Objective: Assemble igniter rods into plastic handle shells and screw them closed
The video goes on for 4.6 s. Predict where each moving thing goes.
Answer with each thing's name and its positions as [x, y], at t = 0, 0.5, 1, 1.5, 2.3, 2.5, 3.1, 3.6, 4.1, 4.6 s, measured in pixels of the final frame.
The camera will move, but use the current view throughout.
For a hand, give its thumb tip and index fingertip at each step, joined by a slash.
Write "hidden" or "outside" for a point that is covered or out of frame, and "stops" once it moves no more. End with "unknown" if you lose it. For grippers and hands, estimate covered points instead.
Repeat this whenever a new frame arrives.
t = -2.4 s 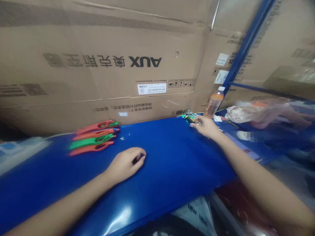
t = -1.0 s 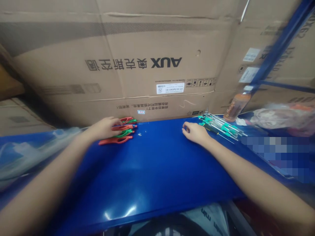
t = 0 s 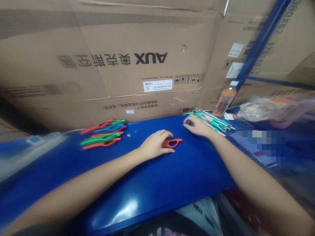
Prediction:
red handle shell base half: [168, 144] [160, 144] [164, 153] [164, 149] [163, 146] [162, 146] [163, 145] [163, 145] [161, 145] [161, 146]
red handle shell cover half: [168, 142] [160, 140] [158, 141] [161, 139] [160, 135] stops
metal igniter rod with green collar and wires: hidden hidden hidden hidden [213, 115] [202, 109] [182, 134] [182, 138] [175, 140] [173, 144]
left hand: [174, 152]/[172, 139] [157, 148]/[157, 138] [157, 146]/[155, 136] [158, 150]/[162, 146] [159, 150]/[164, 144] [156, 150]/[161, 143] [163, 146]/[163, 139] [161, 137]/[165, 136] [167, 145]/[168, 139] [167, 147]/[169, 145]
right hand: [185, 126]/[185, 124] [169, 138]/[169, 140] [173, 146]/[175, 145] [189, 121]/[188, 121] [211, 117]/[210, 115] [205, 112]/[203, 112] [181, 135]/[182, 140] [181, 137]/[181, 141] [176, 143]/[172, 142] [176, 147]/[172, 145]

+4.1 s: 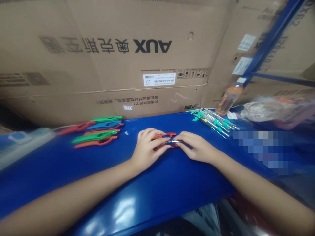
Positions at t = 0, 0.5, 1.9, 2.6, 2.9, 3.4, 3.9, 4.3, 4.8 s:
metal igniter rod with green collar and wires: [177, 141] [175, 145] [179, 145] [186, 138] [186, 138] [187, 139] [186, 142] stops
left hand: [168, 146]/[170, 140] [169, 148]/[171, 146] [169, 152]/[174, 148] [165, 142]/[170, 146] [164, 141]/[166, 136] [163, 140]/[166, 137] [161, 145]/[165, 145] stops
right hand: [178, 144]/[173, 143] [179, 148]/[173, 146] [174, 150]/[178, 147] [182, 139]/[192, 143] [182, 140]/[192, 143] [181, 142]/[191, 144] [180, 145]/[184, 141] [183, 142]/[183, 143] [181, 143]/[184, 144]

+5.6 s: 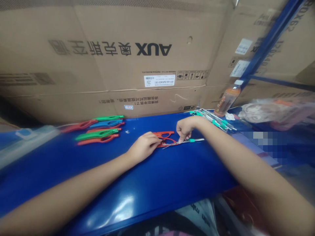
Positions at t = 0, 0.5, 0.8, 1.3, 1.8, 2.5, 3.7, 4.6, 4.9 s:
metal igniter rod with green collar and wires: [190, 141] [190, 141] [169, 145] [171, 144] hidden hidden hidden hidden hidden
left hand: [161, 143]/[164, 144] [161, 145]/[163, 144] [161, 143]/[163, 145] [156, 149]/[162, 142] [161, 146]/[165, 144] [156, 147]/[164, 138] [162, 146]/[164, 141] stops
right hand: [179, 148]/[184, 138] [180, 145]/[179, 142] [169, 142]/[166, 140] [170, 139]/[168, 141] [173, 149]/[173, 150] [169, 144]/[167, 143] [167, 148]/[167, 147] [166, 145]/[166, 148] [166, 145]/[166, 147]

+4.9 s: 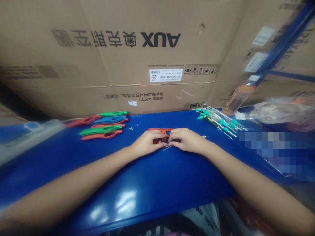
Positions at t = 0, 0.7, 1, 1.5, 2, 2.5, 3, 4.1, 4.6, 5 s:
small green plastic trigger: hidden hidden hidden hidden [201, 118] [192, 127] [191, 125] [174, 138] [168, 143] [167, 142]
right hand: [170, 143]/[170, 146] [169, 145]/[169, 148] [171, 144]/[170, 147] [179, 122]/[177, 123] [201, 121]/[196, 119] [189, 124]/[189, 125] [193, 129]/[189, 121] [179, 140]/[181, 142] [174, 144]/[176, 147] [174, 144]/[177, 148]

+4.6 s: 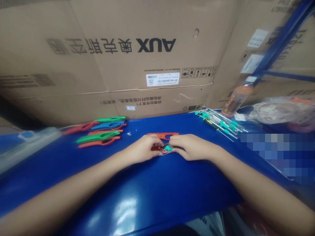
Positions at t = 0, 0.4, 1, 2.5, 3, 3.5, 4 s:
red handle shell base half: [158, 149] [157, 149] [157, 149] [161, 147] [162, 149] [162, 147] [165, 150]
left hand: [161, 154]/[164, 149] [163, 155]/[163, 149] [163, 155]/[164, 148] [166, 148]/[169, 142] [166, 152]/[170, 150] [167, 152]/[170, 150] [168, 153]/[171, 150]
right hand: [174, 149]/[176, 152] [173, 150]/[177, 153] [174, 151]/[175, 155] [177, 148]/[171, 143] [178, 148]/[168, 141] [176, 149]/[168, 143] [174, 149]/[170, 146]

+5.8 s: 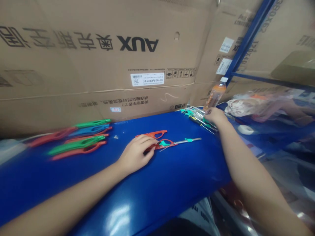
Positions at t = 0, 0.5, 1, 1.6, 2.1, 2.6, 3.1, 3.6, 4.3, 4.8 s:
small piezo igniter piece: hidden hidden [198, 115] [173, 119] [154, 139] [152, 137] [150, 134] [155, 141] stops
left hand: [154, 148]/[160, 144] [154, 147]/[159, 144] [154, 147]/[159, 145] [154, 146]/[159, 139] [155, 144]/[157, 139] [153, 142]/[155, 138] [150, 138]/[149, 137] [152, 140]/[154, 142] stops
right hand: [205, 118]/[205, 115] [202, 119]/[202, 118] [194, 119]/[195, 117] [174, 119]/[174, 117] [156, 142]/[155, 136] [164, 151]/[162, 151] [165, 152]/[162, 149] [162, 142]/[163, 142] [160, 144]/[160, 144] [160, 143]/[161, 144]

